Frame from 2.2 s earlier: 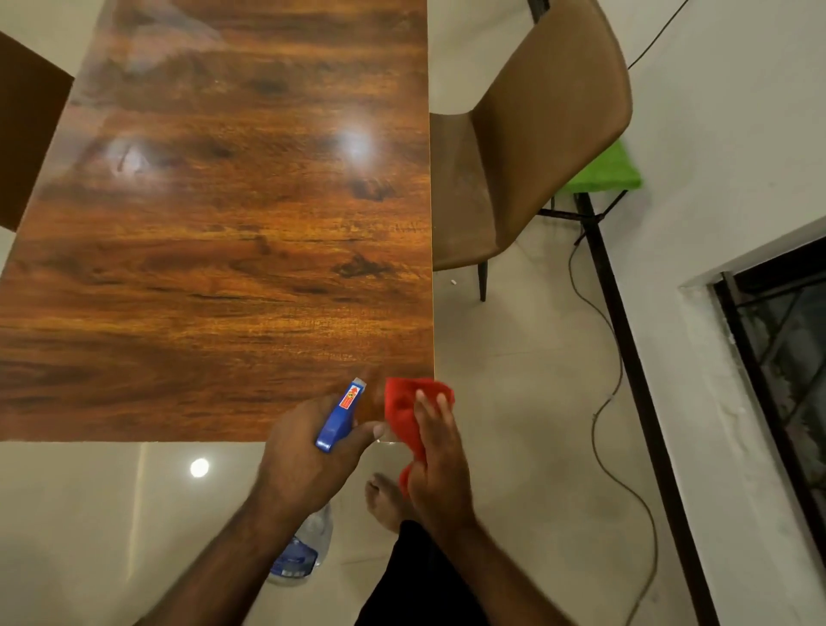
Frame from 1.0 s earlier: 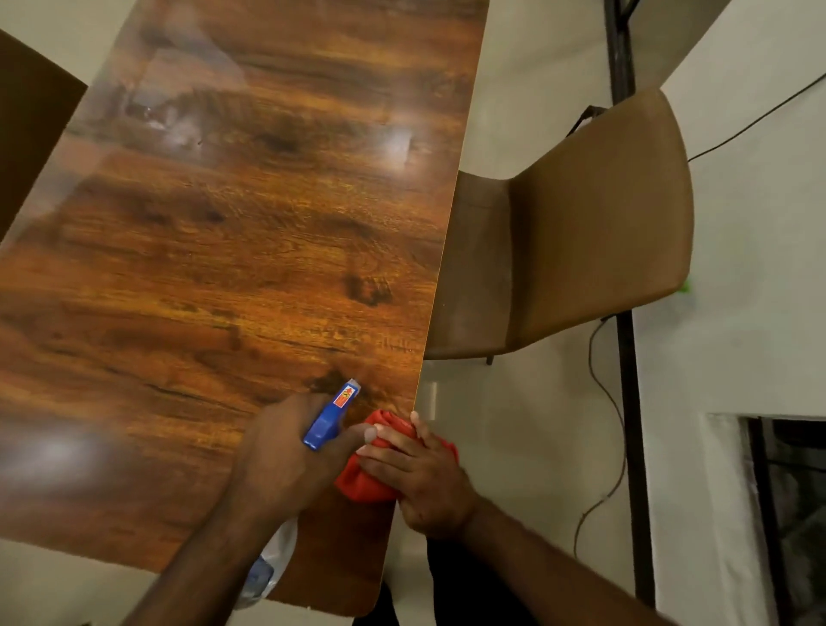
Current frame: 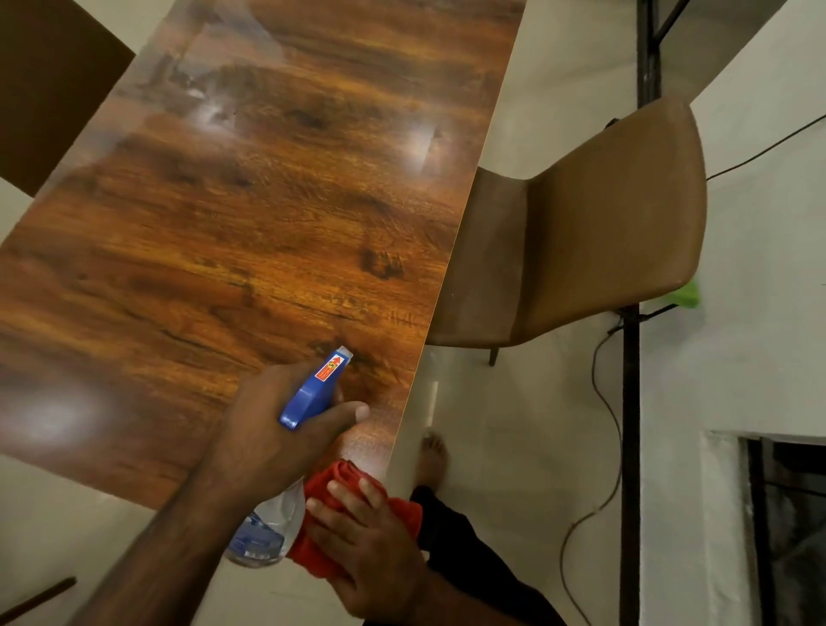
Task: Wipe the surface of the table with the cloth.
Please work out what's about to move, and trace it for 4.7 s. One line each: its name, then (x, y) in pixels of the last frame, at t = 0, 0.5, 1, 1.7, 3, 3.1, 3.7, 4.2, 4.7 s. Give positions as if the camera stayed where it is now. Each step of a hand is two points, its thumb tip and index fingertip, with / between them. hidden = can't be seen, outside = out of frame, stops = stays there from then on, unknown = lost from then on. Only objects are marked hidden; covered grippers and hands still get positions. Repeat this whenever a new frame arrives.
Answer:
red cloth: (348, 519) (418, 303) (438, 264) (420, 252) (462, 133) (469, 106) (476, 69) (484, 106) (512, 16)
clear spray bottle with blue trigger head: (287, 458) (288, 518) (334, 395) (372, 233) (404, 183) (407, 172) (443, 70) (463, 33) (467, 17)
left hand: (365, 405)/(329, 418) (368, 457)/(324, 471) (400, 349)/(370, 361) (426, 202)/(398, 216) (456, 148)/(427, 167) (454, 142)/(431, 153) (487, 40)/(459, 69) (507, 4)/(478, 38) outside/(486, 11)
right hand: (318, 566)/(303, 519) (421, 332)/(426, 291) (424, 275)/(455, 260) (417, 279)/(392, 252) (465, 157)/(468, 117) (470, 127)/(474, 92) (473, 88)/(469, 50) (476, 116)/(500, 106) (506, 23)/(531, 12)

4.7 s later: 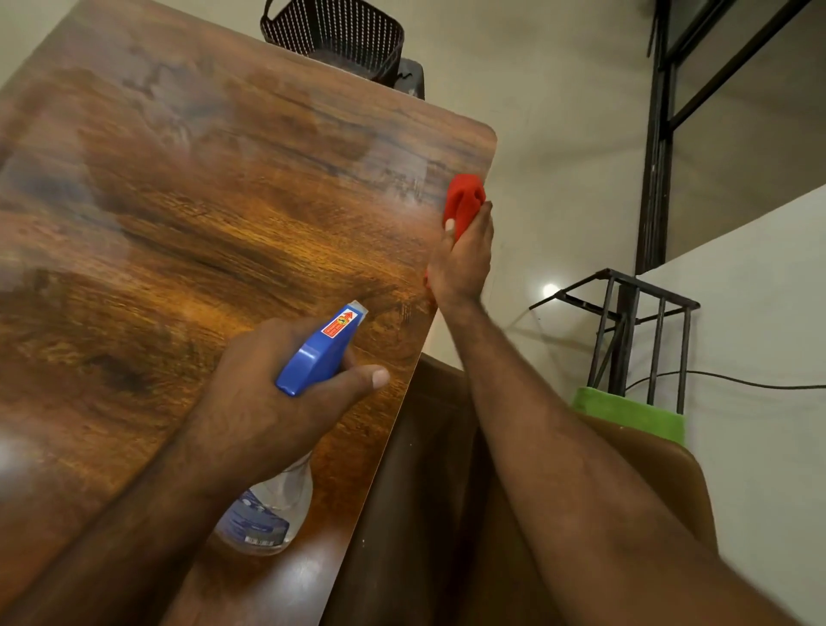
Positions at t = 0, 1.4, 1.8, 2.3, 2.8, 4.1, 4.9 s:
red cloth: (462, 207) (389, 346) (305, 547) outside outside outside outside
clear spray bottle with blue trigger head: (288, 432) outside outside hidden hidden outside outside
left hand: (390, 365)/(345, 385) outside outside unknown
right hand: (452, 219)/(491, 201) (386, 372)/(373, 321) (303, 576)/(282, 521) outside outside outside outside

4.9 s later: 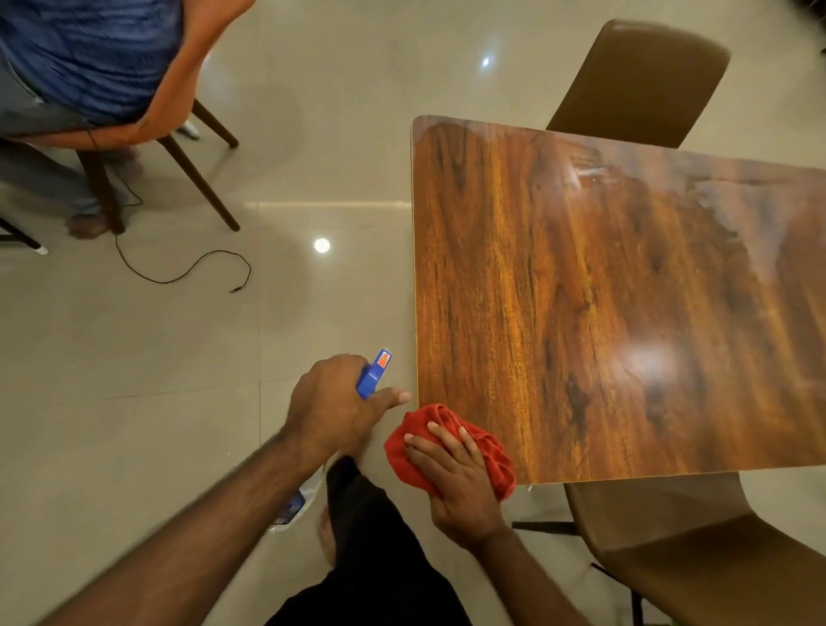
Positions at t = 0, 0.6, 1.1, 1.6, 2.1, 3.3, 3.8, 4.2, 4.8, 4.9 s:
red cloth: (448, 452) (441, 320) (443, 371) (438, 242) (441, 291) (437, 139) (499, 150) (456, 146) (542, 211) (544, 186)
clear spray bottle with blue trigger head: (328, 443) (330, 335) (336, 279) (340, 223) (341, 170) (308, 64) (329, 41) (379, 19) (411, 31) (422, 20)
left hand: (411, 385)/(367, 392) (400, 309)/(372, 307) (411, 247)/(371, 258) (408, 197)/(379, 207) (415, 145)/(377, 161) (368, 65)/(340, 73) (387, 41)/(364, 59) (429, 33)/(414, 42) (453, 61)/(438, 56) (463, 44)/(446, 48)
right hand: (430, 482)/(408, 442) (396, 344)/(393, 316) (402, 402)/(390, 372) (398, 265)/(394, 246) (396, 305)/(386, 289) (421, 139)/(432, 113) (492, 141)/(507, 127) (436, 145)/(450, 129) (541, 187)/(568, 205) (540, 160)/(569, 175)

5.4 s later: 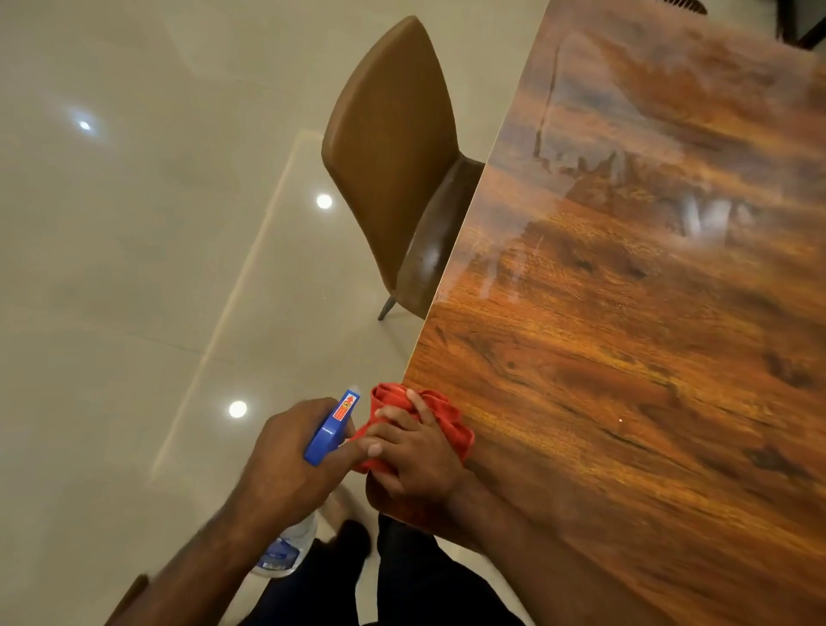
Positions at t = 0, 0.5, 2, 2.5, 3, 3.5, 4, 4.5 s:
red cloth: (416, 426) (454, 293) (410, 397) (492, 370) (485, 253) (502, 179) (579, 238) (603, 212)
clear spray bottle with blue trigger head: (306, 485) (298, 401) (316, 293) (346, 251) (373, 186) (401, 136) (409, 129) (444, 112)
left hand: (383, 436)/(349, 440) (369, 382)/(346, 379) (393, 287)/(372, 274) (420, 250)/(397, 242) (442, 189)/(422, 187) (462, 130)/(447, 140) (477, 121)/(455, 137) (506, 101)/(486, 123)
right hand: (373, 466)/(363, 448) (417, 295)/(419, 271) (384, 395)/(398, 359) (484, 358)/(524, 343) (460, 253)/(479, 221) (484, 179)/(499, 151) (571, 222)/(603, 220) (594, 200)/(628, 191)

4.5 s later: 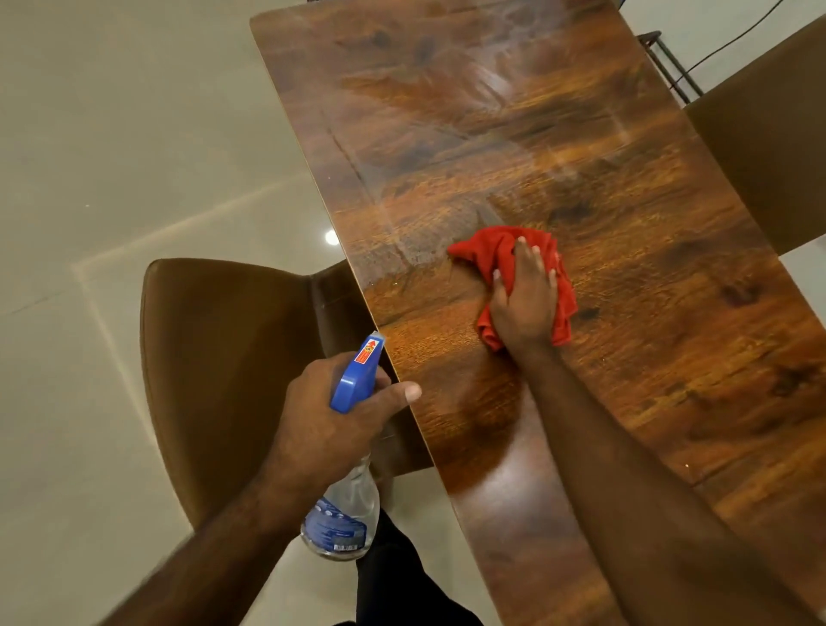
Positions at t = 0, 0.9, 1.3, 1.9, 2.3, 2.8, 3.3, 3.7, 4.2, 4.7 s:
red cloth: (519, 281) (411, 335) (360, 232) (425, 375) (406, 336) (346, 204) (413, 235) (386, 225) (506, 274) (420, 175)
clear spray bottle with blue trigger head: (347, 452) (313, 403) (290, 388) (254, 394) (187, 378) (20, 158) outside (112, 87) (188, 142) (252, 118)
left hand: (411, 382)/(390, 389) (380, 332)/(357, 346) (347, 318)/(334, 336) (320, 314)/(303, 332) (259, 285)/(249, 302) (74, 65)/(75, 92) outside (191, 100)/(182, 88) (261, 148)/(252, 150) (324, 133)/(305, 126)
right hand: (501, 276)/(522, 243) (385, 383)/(373, 363) (330, 265)/(329, 254) (400, 431)/(383, 405) (384, 376)/(362, 346) (309, 230)/(303, 210) (398, 231)/(426, 205) (373, 229)/(393, 189) (499, 252)/(538, 259) (404, 171)/(430, 143)

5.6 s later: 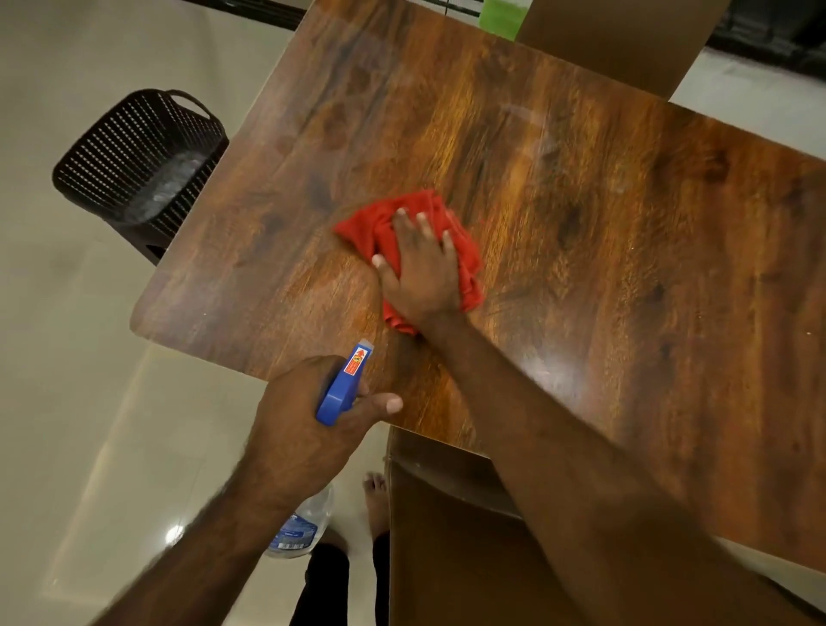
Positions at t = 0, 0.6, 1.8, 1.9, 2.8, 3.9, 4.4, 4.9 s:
red cloth: (416, 254) (485, 347) (353, 398) (330, 384) (312, 366) (245, 299) (387, 313) (350, 279)
clear spray bottle with blue trigger head: (316, 454) (226, 511) (42, 579) (29, 575) outside outside outside outside
left hand: (393, 386)/(361, 391) (306, 431)/(274, 439) (131, 485)/(105, 501) (120, 480)/(91, 497) outside outside (55, 369)/(27, 378) (83, 352)/(51, 366)
right hand: (381, 255)/(403, 215) (464, 344)/(486, 308) (336, 453)/(308, 411) (321, 431)/(282, 412) (306, 404)/(269, 395) (215, 329)/(192, 284) (365, 306)/(376, 266) (323, 258)/(350, 229)

